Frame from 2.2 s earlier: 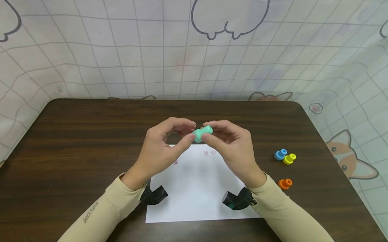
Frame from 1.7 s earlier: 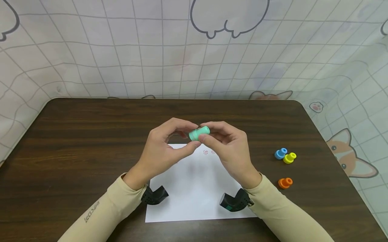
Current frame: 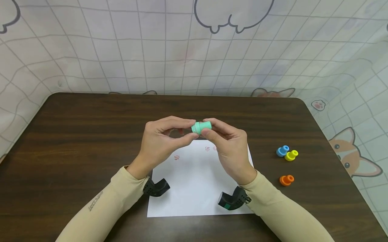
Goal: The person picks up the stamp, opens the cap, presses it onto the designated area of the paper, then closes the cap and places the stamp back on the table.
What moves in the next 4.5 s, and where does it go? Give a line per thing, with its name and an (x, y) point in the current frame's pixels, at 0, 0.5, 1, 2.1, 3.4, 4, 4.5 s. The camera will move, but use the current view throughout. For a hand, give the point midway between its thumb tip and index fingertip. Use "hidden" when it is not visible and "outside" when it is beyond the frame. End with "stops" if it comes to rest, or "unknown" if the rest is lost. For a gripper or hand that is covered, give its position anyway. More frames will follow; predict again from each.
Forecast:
mint green stamp: (203, 126) (202, 128) (202, 129) (202, 133) (204, 134) (204, 134) (205, 131)
right hand: (201, 126) (201, 128) (200, 130) (200, 135) (202, 136) (202, 135) (204, 132)

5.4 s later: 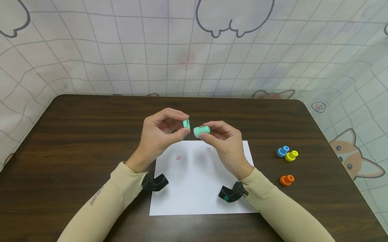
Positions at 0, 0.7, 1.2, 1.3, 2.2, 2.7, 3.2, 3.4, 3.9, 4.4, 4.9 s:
mint green stamp: (202, 131) (195, 139) (192, 144) (192, 144) (189, 149) (187, 151) (188, 153) (188, 155) (190, 155) stops
mint green stamp cap: (186, 124) (184, 121) (185, 122) (185, 122) (187, 123) (186, 123) (186, 123) (187, 123) (188, 125) (190, 128) (191, 130)
left hand: (187, 126) (185, 123) (185, 124) (185, 124) (187, 125) (186, 126) (186, 125) (186, 126) (187, 127) (190, 130) (192, 132)
right hand: (201, 131) (194, 138) (191, 143) (191, 144) (188, 148) (187, 150) (187, 153) (187, 154) (189, 154) stops

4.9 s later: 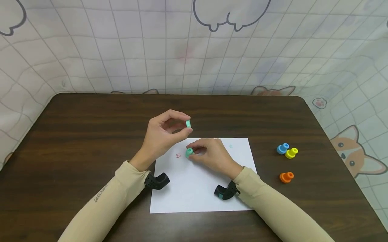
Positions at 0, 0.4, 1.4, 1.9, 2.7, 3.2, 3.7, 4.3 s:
mint green stamp: (189, 152) (188, 152) (188, 153) (188, 153) (196, 137) (204, 129) stops
mint green stamp cap: (188, 124) (188, 124) (187, 125) (187, 123) (186, 123) (188, 125) (193, 128) (195, 130)
left hand: (188, 126) (188, 126) (188, 126) (187, 126) (187, 125) (188, 127) (194, 131) (196, 132)
right hand: (188, 151) (187, 151) (187, 152) (187, 151) (195, 137) (203, 130) stops

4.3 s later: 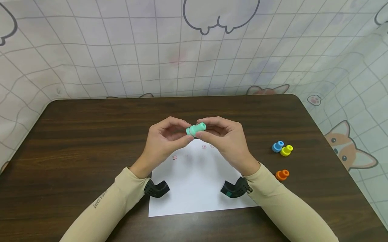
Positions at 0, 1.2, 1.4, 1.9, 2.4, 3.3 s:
mint green stamp: (198, 128) (197, 127) (197, 128) (198, 128) (203, 129) (255, 127)
mint green stamp cap: (189, 132) (188, 131) (188, 131) (190, 131) (194, 132) (247, 129)
left hand: (190, 134) (190, 133) (190, 133) (191, 133) (196, 134) (178, 137)
right hand: (197, 129) (196, 129) (196, 129) (197, 129) (202, 130) (253, 127)

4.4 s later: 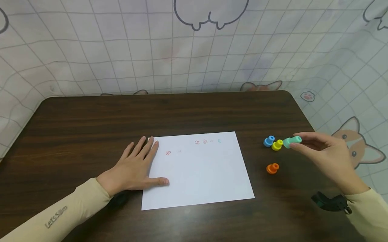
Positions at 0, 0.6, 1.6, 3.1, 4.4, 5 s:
mint green stamp: (293, 141) (290, 158) (286, 165) stops
mint green stamp cap: (286, 143) (284, 161) (281, 168) stops
right hand: (289, 140) (284, 156) (285, 162) (271, 136) (270, 135) (266, 132)

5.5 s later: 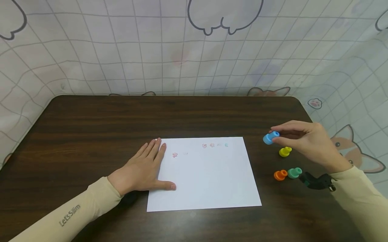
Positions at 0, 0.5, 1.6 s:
blue stamp: (271, 138) (262, 137) (239, 126)
right hand: (270, 135) (262, 135) (239, 123)

